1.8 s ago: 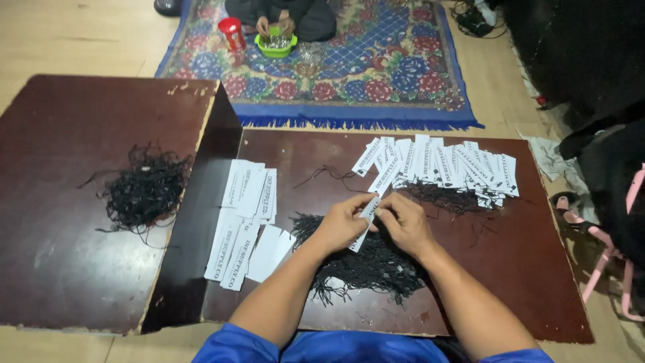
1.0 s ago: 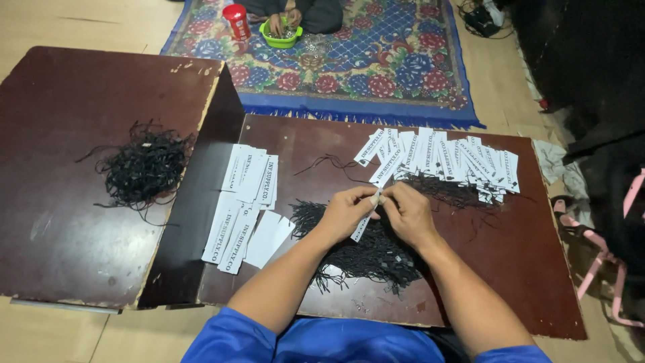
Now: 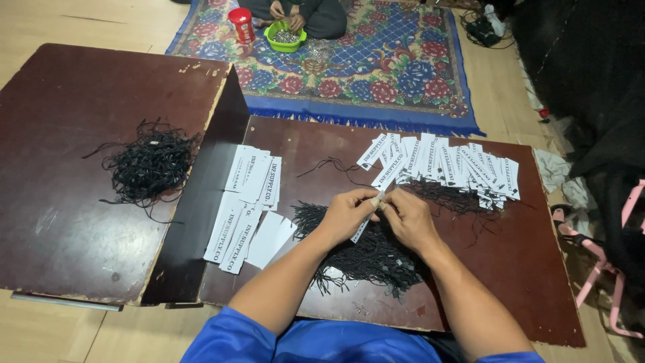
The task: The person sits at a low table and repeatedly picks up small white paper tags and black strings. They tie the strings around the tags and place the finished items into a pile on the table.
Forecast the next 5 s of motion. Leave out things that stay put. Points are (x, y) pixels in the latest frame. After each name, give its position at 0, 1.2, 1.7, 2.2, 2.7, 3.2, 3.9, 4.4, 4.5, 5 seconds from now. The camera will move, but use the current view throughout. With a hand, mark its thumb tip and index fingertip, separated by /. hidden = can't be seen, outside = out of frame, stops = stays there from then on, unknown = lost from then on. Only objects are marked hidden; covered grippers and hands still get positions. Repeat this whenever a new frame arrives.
white paper tag: (366, 220) (364, 221) (363, 221) (364, 220) (369, 224) (370, 229) (373, 232) stops
left hand: (375, 201)/(381, 193) (375, 201)/(381, 197) (374, 200)/(381, 197) (371, 200)/(381, 199) (371, 200)/(379, 202) stops

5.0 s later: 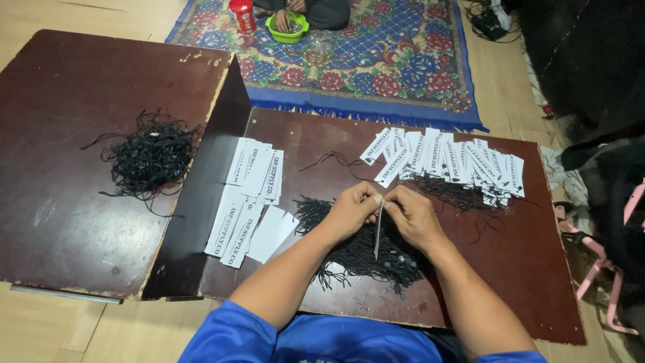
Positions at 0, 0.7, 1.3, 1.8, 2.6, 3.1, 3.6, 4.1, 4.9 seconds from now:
white paper tag: (379, 228) (375, 228) (373, 228) (366, 214) (388, 174) (389, 170) (389, 169) (390, 168) (399, 163)
black string: hidden hidden hidden (370, 196) (390, 206) (382, 195) (378, 183) (387, 202) (390, 206)
left hand: (381, 197)/(380, 201) (377, 193)/(378, 200) (377, 192)/(378, 199) (368, 183)/(372, 188) (385, 209)/(380, 205) (371, 186)/(371, 192) (361, 179)/(359, 186) (380, 207)/(378, 206) (377, 205)/(374, 206)
right hand: (386, 203)/(384, 205) (380, 206)/(373, 192) (380, 208)/(379, 195) (385, 205)/(386, 202) (395, 193)/(396, 191) (399, 190)/(400, 189) (400, 188)/(400, 187) (400, 189)/(401, 188) (407, 185)/(408, 184)

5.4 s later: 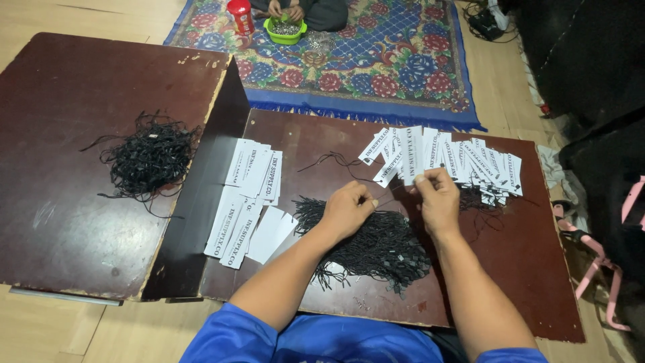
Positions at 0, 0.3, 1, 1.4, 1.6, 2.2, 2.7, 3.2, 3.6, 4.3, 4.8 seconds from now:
white paper tag: (412, 156) (442, 149) (454, 158) (453, 161) (452, 165) stops
black string: (393, 199) (407, 196) (419, 191) hidden hidden hidden hidden hidden hidden hidden hidden
right hand: (420, 178)/(420, 179) (448, 174)/(453, 164) (450, 181)/(451, 176) (447, 182)/(448, 177) (443, 182)/(446, 179) (391, 213)/(390, 207) (387, 207)/(389, 205) (392, 216)/(395, 213) (407, 221)/(408, 218) stops

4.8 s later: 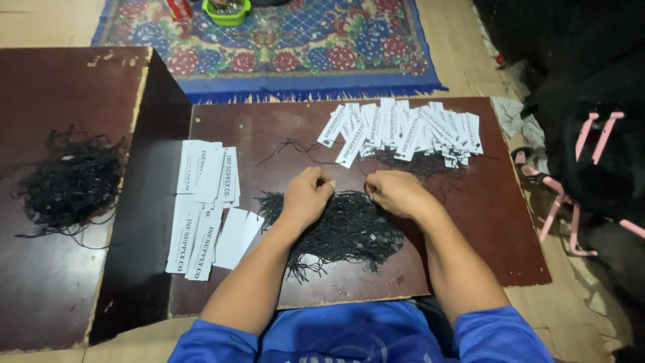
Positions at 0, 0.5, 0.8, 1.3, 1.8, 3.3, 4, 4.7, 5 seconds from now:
black string: hidden hidden hidden hidden (350, 189) (358, 185) (348, 190) (364, 175) (353, 188)
left hand: (335, 186)/(327, 186) (331, 184)/(327, 184) (332, 184)/(328, 184) (332, 183)/(328, 184) (334, 185)/(327, 185) (345, 189)/(342, 188) (347, 189)/(344, 187) (339, 184)/(336, 184) (353, 196)/(348, 166)
right hand: (374, 198)/(375, 195) (368, 194)/(371, 191) (367, 193)/(370, 192) (367, 196)/(372, 191) (370, 186)/(369, 181) (375, 172)/(371, 167) (351, 188)/(353, 192) (389, 160)/(392, 171) (361, 183)/(366, 189)

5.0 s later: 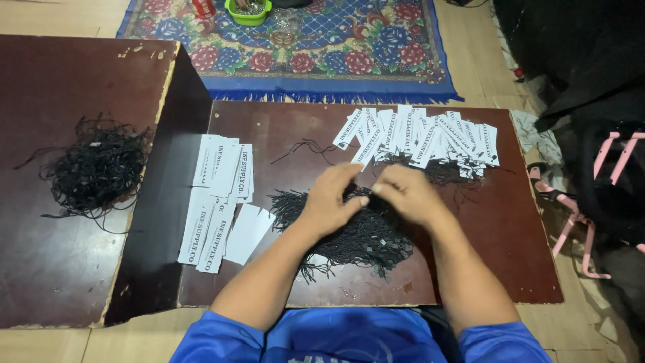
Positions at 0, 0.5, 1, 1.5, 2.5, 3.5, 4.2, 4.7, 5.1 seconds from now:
black string: (367, 192) (379, 175) (376, 176) (357, 190) (350, 188) stops
white paper tag: hidden hidden hidden (208, 159) (208, 159) (205, 154) (204, 154) (198, 156) (194, 160)
left hand: (367, 200)/(364, 169) (345, 178)/(342, 180) (346, 178)/(346, 179) (353, 188)/(355, 171) (256, 164)/(242, 159) (221, 167)/(213, 163) (213, 145)/(212, 153) (217, 147)/(214, 151) (222, 154)/(214, 142)
right hand: (375, 187)/(380, 193) (404, 165)/(404, 176) (405, 167)/(407, 170) (354, 197)/(352, 183) (362, 183)/(361, 185) stops

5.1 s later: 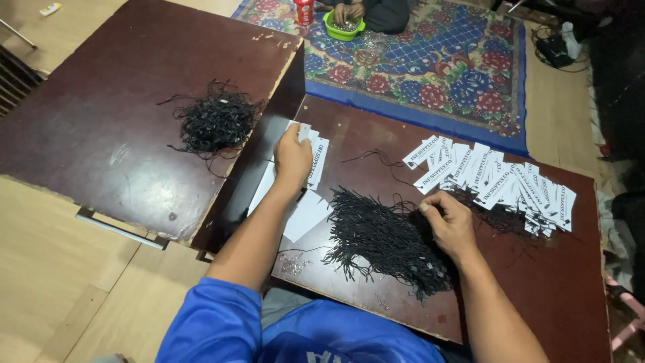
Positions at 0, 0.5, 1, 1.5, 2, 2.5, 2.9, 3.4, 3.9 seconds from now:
black string: (409, 205) (412, 204) (417, 205) (428, 202) (429, 203) (428, 202) (426, 204) (423, 206) (419, 207)
white paper tag: (303, 134) (378, 170) (431, 190) (464, 213) (460, 210) (456, 211) (453, 213) (452, 217) (442, 217)
left hand: (304, 141)/(301, 129) (377, 155)/(382, 152) (403, 182)/(409, 179) (419, 211)/(429, 197) (423, 206)/(428, 193) (423, 208)/(430, 194) (421, 208)/(428, 195) (418, 203)/(424, 200) (418, 203)/(414, 206)

